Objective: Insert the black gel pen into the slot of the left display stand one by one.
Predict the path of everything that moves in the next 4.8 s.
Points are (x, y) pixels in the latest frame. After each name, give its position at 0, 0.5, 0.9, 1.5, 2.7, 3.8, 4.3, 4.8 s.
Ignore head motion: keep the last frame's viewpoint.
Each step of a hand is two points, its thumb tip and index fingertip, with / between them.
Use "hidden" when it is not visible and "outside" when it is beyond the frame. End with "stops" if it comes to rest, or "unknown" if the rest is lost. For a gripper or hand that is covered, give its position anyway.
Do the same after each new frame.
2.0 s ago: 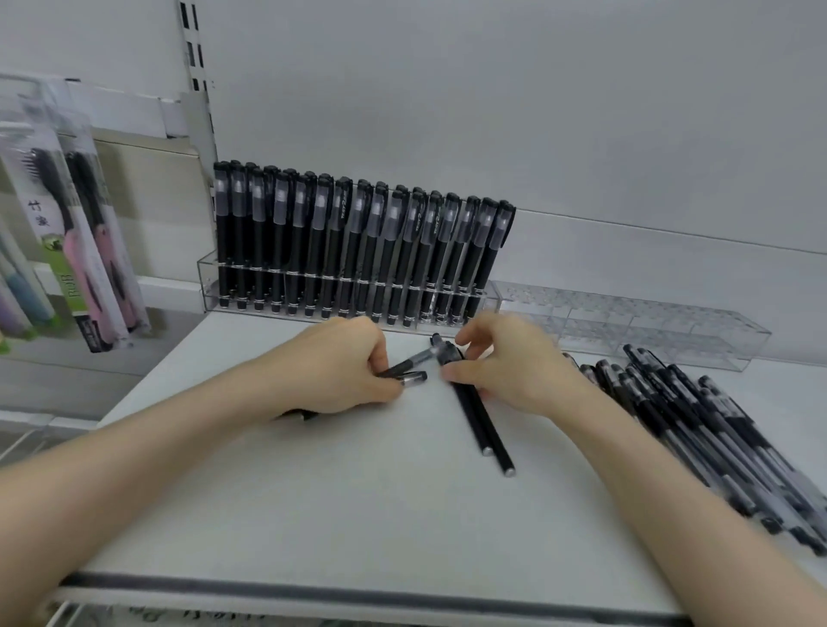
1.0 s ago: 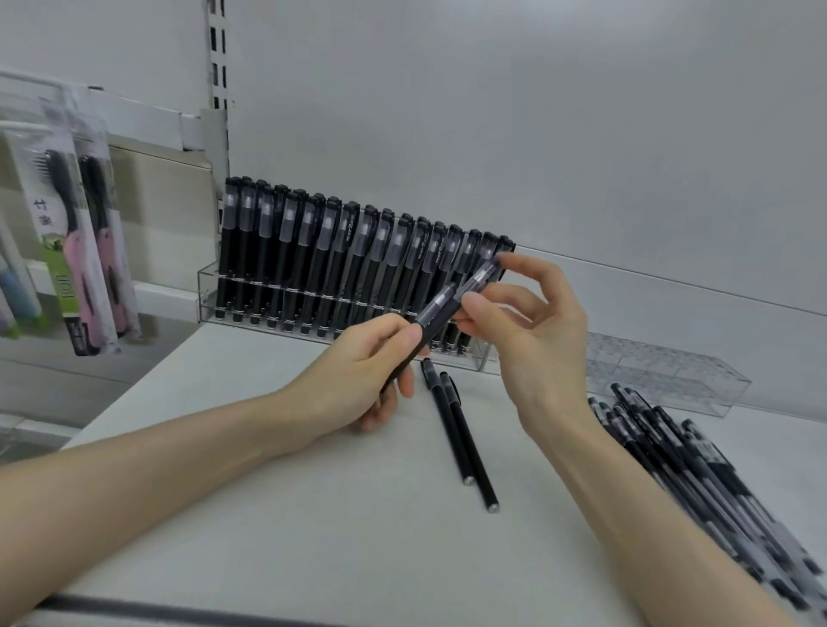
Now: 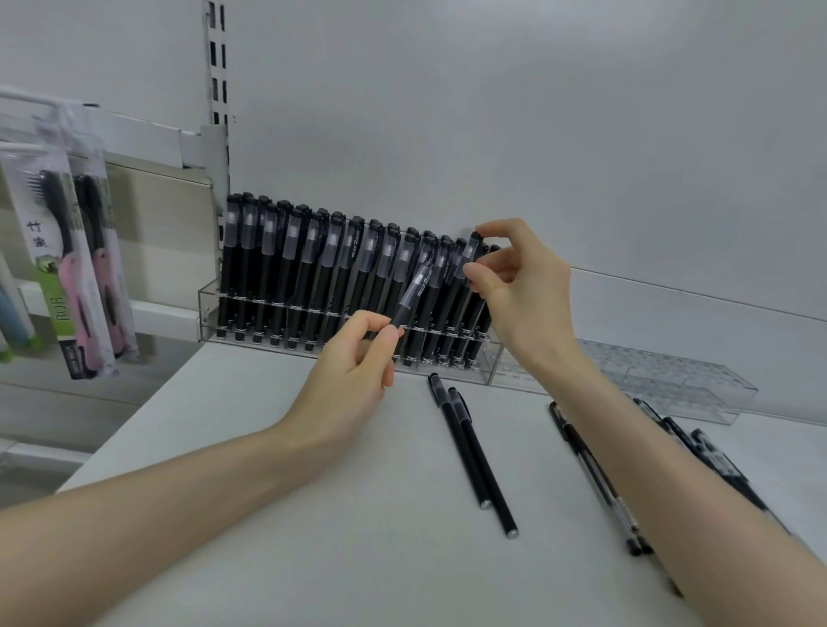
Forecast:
black gel pen: (394, 330) (398, 332) (403, 333) (425, 341) (464, 305) (461, 313) hidden hidden
black gel pen: (483, 463) (483, 463) (483, 463) (483, 463) (483, 463) (505, 442) (473, 362) (468, 339)
black gel pen: (459, 441) (459, 441) (459, 441) (459, 441) (459, 441) (458, 414) (447, 348) (430, 326)
left hand: (394, 323)/(400, 338) (396, 336)/(401, 345) (408, 337)/(410, 337) (429, 357)/(428, 358) (394, 376)/(388, 340) (450, 382)/(416, 415) (454, 392)/(445, 426) (438, 365)/(438, 400)
right hand: (467, 263)/(469, 233) (467, 262)/(465, 236) (465, 257)/(470, 246) (442, 314)/(463, 281) (476, 271)/(482, 240) (444, 380)/(450, 370) (477, 289)/(473, 272) (463, 307)/(477, 284)

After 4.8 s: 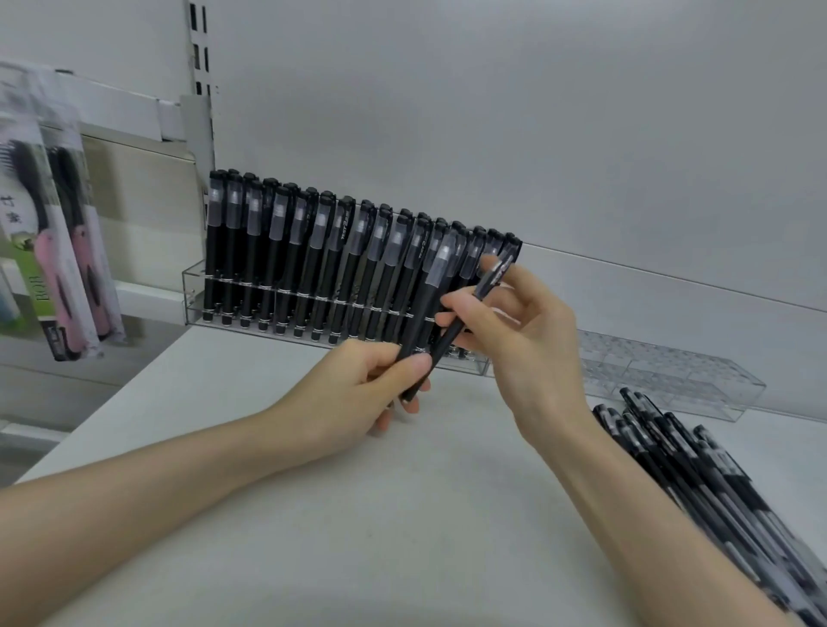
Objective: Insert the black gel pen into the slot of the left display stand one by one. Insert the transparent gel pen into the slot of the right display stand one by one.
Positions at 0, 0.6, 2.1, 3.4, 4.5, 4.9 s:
black gel pen: (457, 326) (506, 269) (491, 294) hidden hidden hidden
black gel pen: (420, 313) (409, 312) (535, 267) (488, 298) (596, 339) hidden
left hand: (427, 354)/(427, 390) (405, 342)/(413, 369) (403, 360)/(406, 325) (387, 358)/(384, 324) (701, 474)/(654, 458) (681, 473)/(590, 423)
right hand: (454, 293)/(469, 268) (502, 242)/(546, 180) (552, 239)/(592, 207) (507, 269)/(509, 239) (711, 441)/(696, 440) (724, 476)/(686, 431)

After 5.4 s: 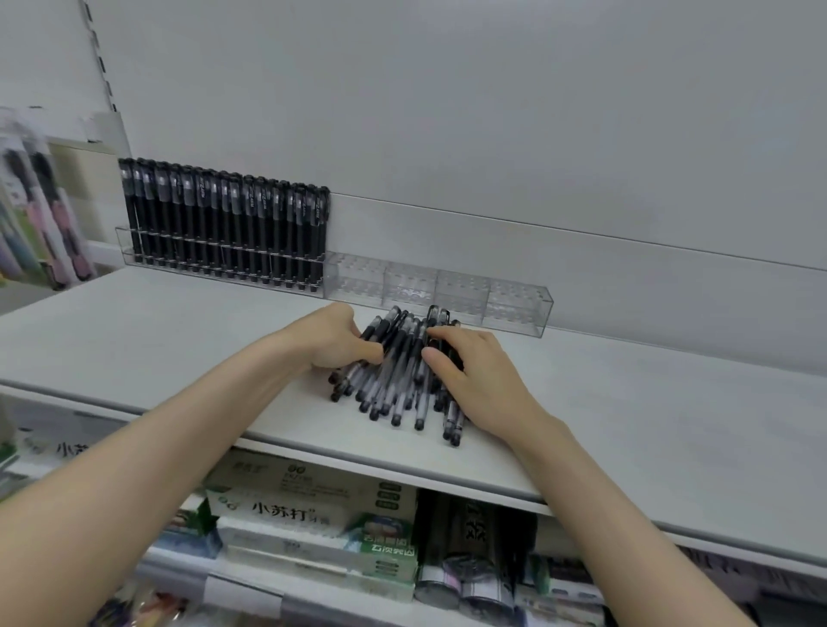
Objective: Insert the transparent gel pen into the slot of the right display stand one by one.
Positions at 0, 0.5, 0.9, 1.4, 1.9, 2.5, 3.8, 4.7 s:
transparent gel pen with black grip: hidden (362, 295) (349, 223) (351, 197) (348, 222) (348, 230) (326, 226) (326, 226)
transparent gel pen with black grip: hidden (347, 312) (327, 237) (308, 224) (310, 233) (310, 236) (367, 204) (359, 226)
transparent gel pen with black grip: hidden (333, 306) (313, 229) (289, 217) (294, 225) (295, 228) (306, 236) (307, 238)
left hand: (383, 356)/(348, 349) (369, 296)/(368, 315) (330, 229)/(327, 245) (294, 218)/(302, 247) (297, 225)/(306, 253) (299, 228)/(307, 256) (308, 235)/(319, 265) (309, 236)/(318, 266)
right hand: (426, 343)/(426, 321) (386, 288)/(391, 268) (346, 199)/(357, 196) (343, 170)/(360, 143) (340, 192)/(348, 170) (354, 198)/(348, 178) (370, 176)/(371, 152) (358, 198)/(361, 178)

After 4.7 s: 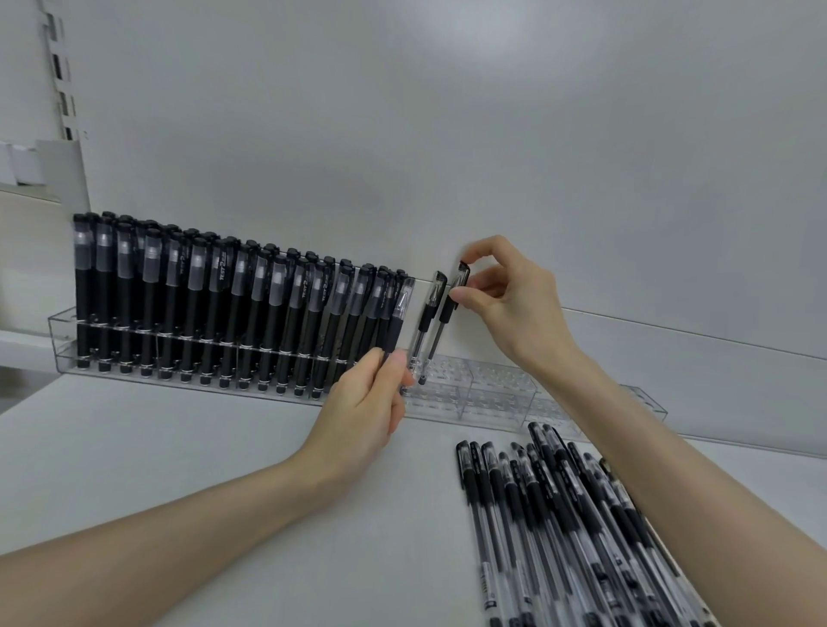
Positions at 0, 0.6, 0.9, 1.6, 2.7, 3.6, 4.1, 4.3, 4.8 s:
transparent gel pen with black grip: (390, 345) (391, 344) (390, 344) (392, 346) (475, 316) (457, 326) (454, 336) stops
left hand: (399, 345)/(403, 383) (397, 346)/(400, 383) (397, 346)/(404, 384) (400, 346)/(402, 382) (430, 384)/(436, 370) (447, 412)/(437, 383) (450, 409)/(439, 383) (470, 405)/(456, 366) (561, 500)/(500, 461)
right hand: (451, 289)/(460, 266) (454, 290)/(459, 266) (454, 288)/(456, 265) (455, 297)/(453, 277) (486, 290)/(512, 248) (470, 303)/(468, 269) (470, 309)/(467, 274) (480, 312)/(482, 280) (566, 465)/(547, 433)

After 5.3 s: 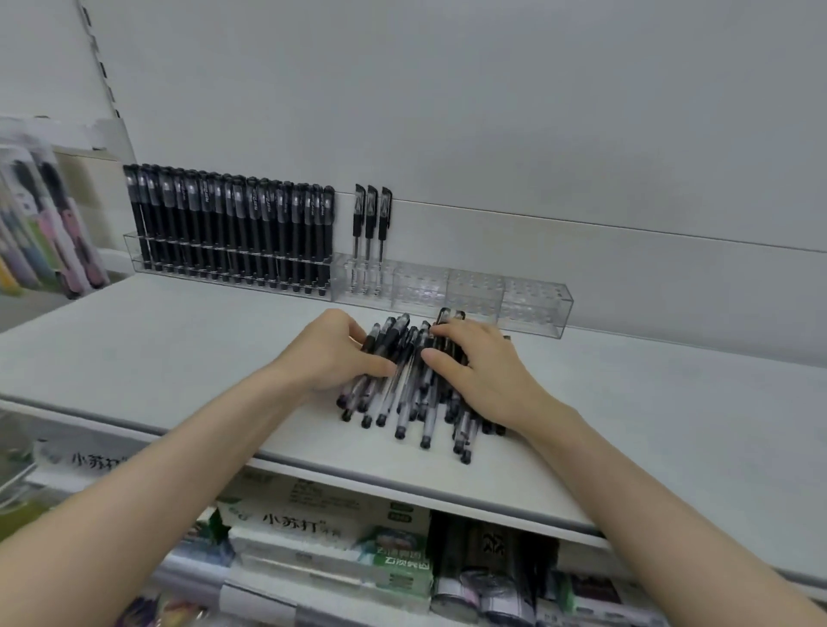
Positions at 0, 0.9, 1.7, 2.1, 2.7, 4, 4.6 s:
transparent gel pen with black grip: hidden (401, 280) (401, 207) (396, 236) stops
transparent gel pen with black grip: hidden (390, 266) (356, 258) (359, 253) (376, 255) (407, 229) (407, 244)
transparent gel pen with black grip: hidden (367, 284) (344, 262) (348, 262) (358, 264) (361, 260) (374, 249)
left hand: (400, 365)/(377, 356) (402, 257)/(412, 268) (353, 242)/(350, 265) (352, 243)/(362, 263) (373, 259)/(372, 265) (351, 247)/(366, 257) (363, 255)/(371, 255)
right hand: (425, 343)/(427, 320) (405, 236)/(427, 214) (401, 188)/(408, 151) (397, 209)/(396, 185) (373, 222)/(387, 204) (407, 206)/(406, 175) (389, 212)/(397, 198)

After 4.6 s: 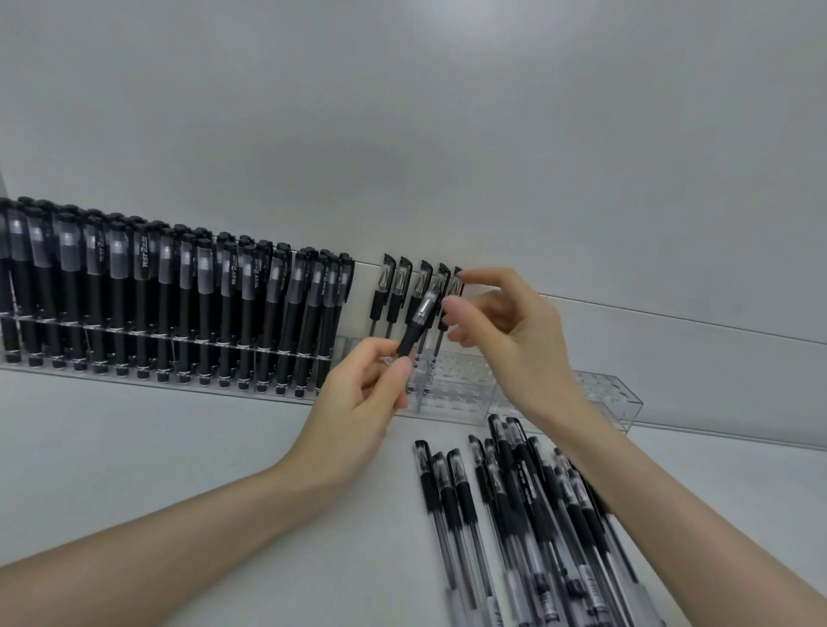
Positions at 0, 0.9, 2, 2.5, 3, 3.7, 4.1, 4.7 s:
transparent gel pen with black grip: (408, 341) (490, 291) (459, 332) stops
transparent gel pen with black grip: hidden hidden hidden hidden (484, 567) (493, 472) (517, 355) (510, 288)
pair of transparent gel pens: hidden hidden hidden hidden (463, 562) (456, 526) (473, 399) (435, 342)
left hand: (407, 358)/(417, 358) (429, 414)/(433, 372) (435, 410)/(430, 377) (486, 440)/(456, 412) (506, 524)/(471, 500) (507, 458)/(494, 474) (525, 361)/(520, 363) (448, 331)/(452, 350)
right hand: (446, 301)/(454, 281) (497, 256)/(523, 220) (477, 300)/(474, 266) (523, 390)/(510, 384) (527, 494)/(498, 443) (557, 459)/(528, 404) (535, 306)/(540, 288) (524, 255)/(529, 239)

